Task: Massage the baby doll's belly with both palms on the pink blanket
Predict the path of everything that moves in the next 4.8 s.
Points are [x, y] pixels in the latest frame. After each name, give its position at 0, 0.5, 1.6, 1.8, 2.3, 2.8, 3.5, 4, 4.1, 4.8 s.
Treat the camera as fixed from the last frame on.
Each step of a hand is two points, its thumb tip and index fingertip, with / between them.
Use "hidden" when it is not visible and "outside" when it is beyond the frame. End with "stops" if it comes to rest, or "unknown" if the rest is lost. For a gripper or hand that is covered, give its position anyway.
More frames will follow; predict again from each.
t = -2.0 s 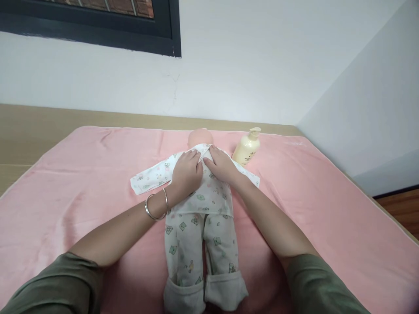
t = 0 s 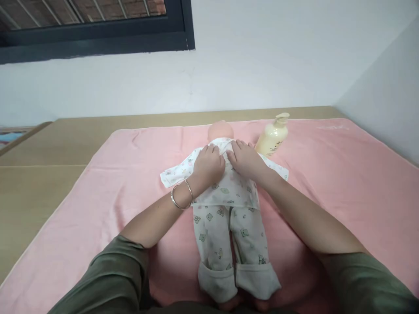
right hand: [228, 151]/[230, 144] [226, 151]/[228, 139] [226, 153]/[230, 144] [224, 160]/[227, 147] [225, 160]/[224, 149] [225, 155]/[226, 141] [223, 159]/[225, 148] [227, 158]/[227, 154] [228, 159]/[227, 158] [227, 154]/[224, 150]

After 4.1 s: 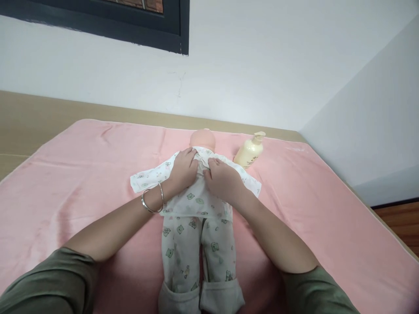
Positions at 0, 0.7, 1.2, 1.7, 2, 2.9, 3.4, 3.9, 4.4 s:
left hand: [194, 159]/[200, 157] [197, 158]/[199, 158] [197, 161]/[200, 153] [198, 162]/[200, 153] [197, 162]/[200, 153] [206, 142]/[216, 139] [238, 116]/[252, 121] [220, 113]/[238, 116] [191, 122]/[209, 125]
right hand: [207, 167]/[206, 166] [206, 162]/[204, 158] [206, 163]/[203, 150] [205, 163]/[202, 151] [205, 164]/[199, 152] [264, 141]/[250, 126] [251, 134]/[254, 120] [253, 131]/[248, 132] [235, 146]/[253, 129]

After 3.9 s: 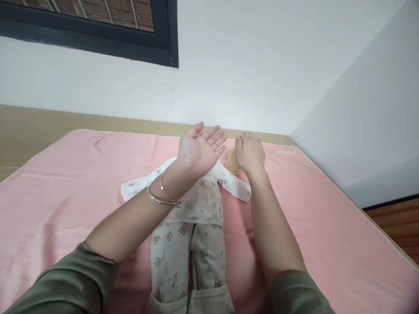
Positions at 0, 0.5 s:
left hand: [204, 122]/[222, 124] [176, 131]/[195, 133]
right hand: [239, 137]/[236, 138] [224, 152]/[241, 135]

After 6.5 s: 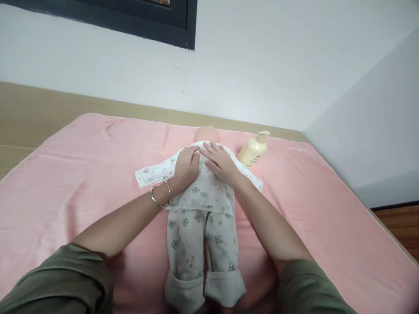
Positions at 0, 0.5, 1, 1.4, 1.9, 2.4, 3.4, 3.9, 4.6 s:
left hand: [196, 152]/[201, 148] [193, 152]/[199, 149] [191, 151]/[197, 150] [192, 152]/[198, 149] [194, 153]/[199, 148] [196, 153]/[197, 144] [201, 157]/[203, 153] [204, 164]/[206, 162] [203, 157]/[201, 152]
right hand: [205, 159]/[200, 149] [194, 173]/[191, 157] [196, 175]/[193, 158] [203, 165]/[202, 149] [209, 156]/[213, 144] [205, 159]/[203, 146] [209, 157]/[213, 155] [210, 157]/[213, 154] [210, 161]/[211, 161]

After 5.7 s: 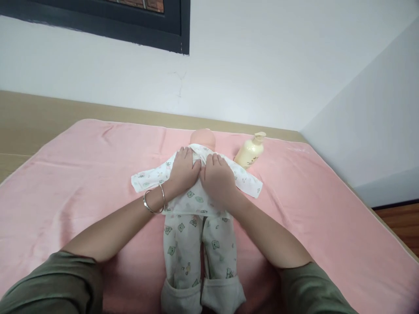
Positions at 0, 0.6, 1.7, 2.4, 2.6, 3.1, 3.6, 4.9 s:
right hand: [204, 165]/[209, 156] [210, 155]/[212, 150] [207, 162]/[209, 151] [202, 168]/[204, 154] [206, 161]/[209, 154] [201, 166]/[201, 154] stops

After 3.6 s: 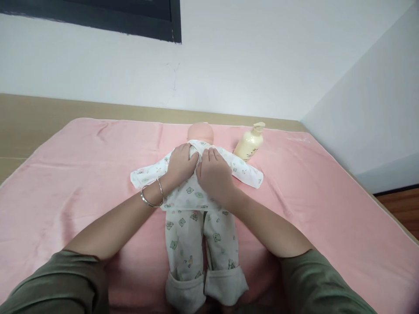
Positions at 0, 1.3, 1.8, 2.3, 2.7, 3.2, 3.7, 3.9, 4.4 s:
left hand: [194, 152]/[195, 153] [193, 149]/[195, 155] [197, 159]/[199, 158] [202, 165]/[204, 158] [191, 153]/[194, 156] [194, 154]/[194, 155] [195, 155]/[198, 156] [194, 153]/[197, 156] [194, 152]/[196, 151]
right hand: [201, 161]/[204, 149] [199, 163]/[202, 148] [205, 155]/[208, 148] [206, 150]/[207, 145] [207, 159]/[205, 161] [203, 158]/[207, 150] [204, 158]/[204, 151] [204, 158]/[201, 154] [200, 158]/[206, 149]

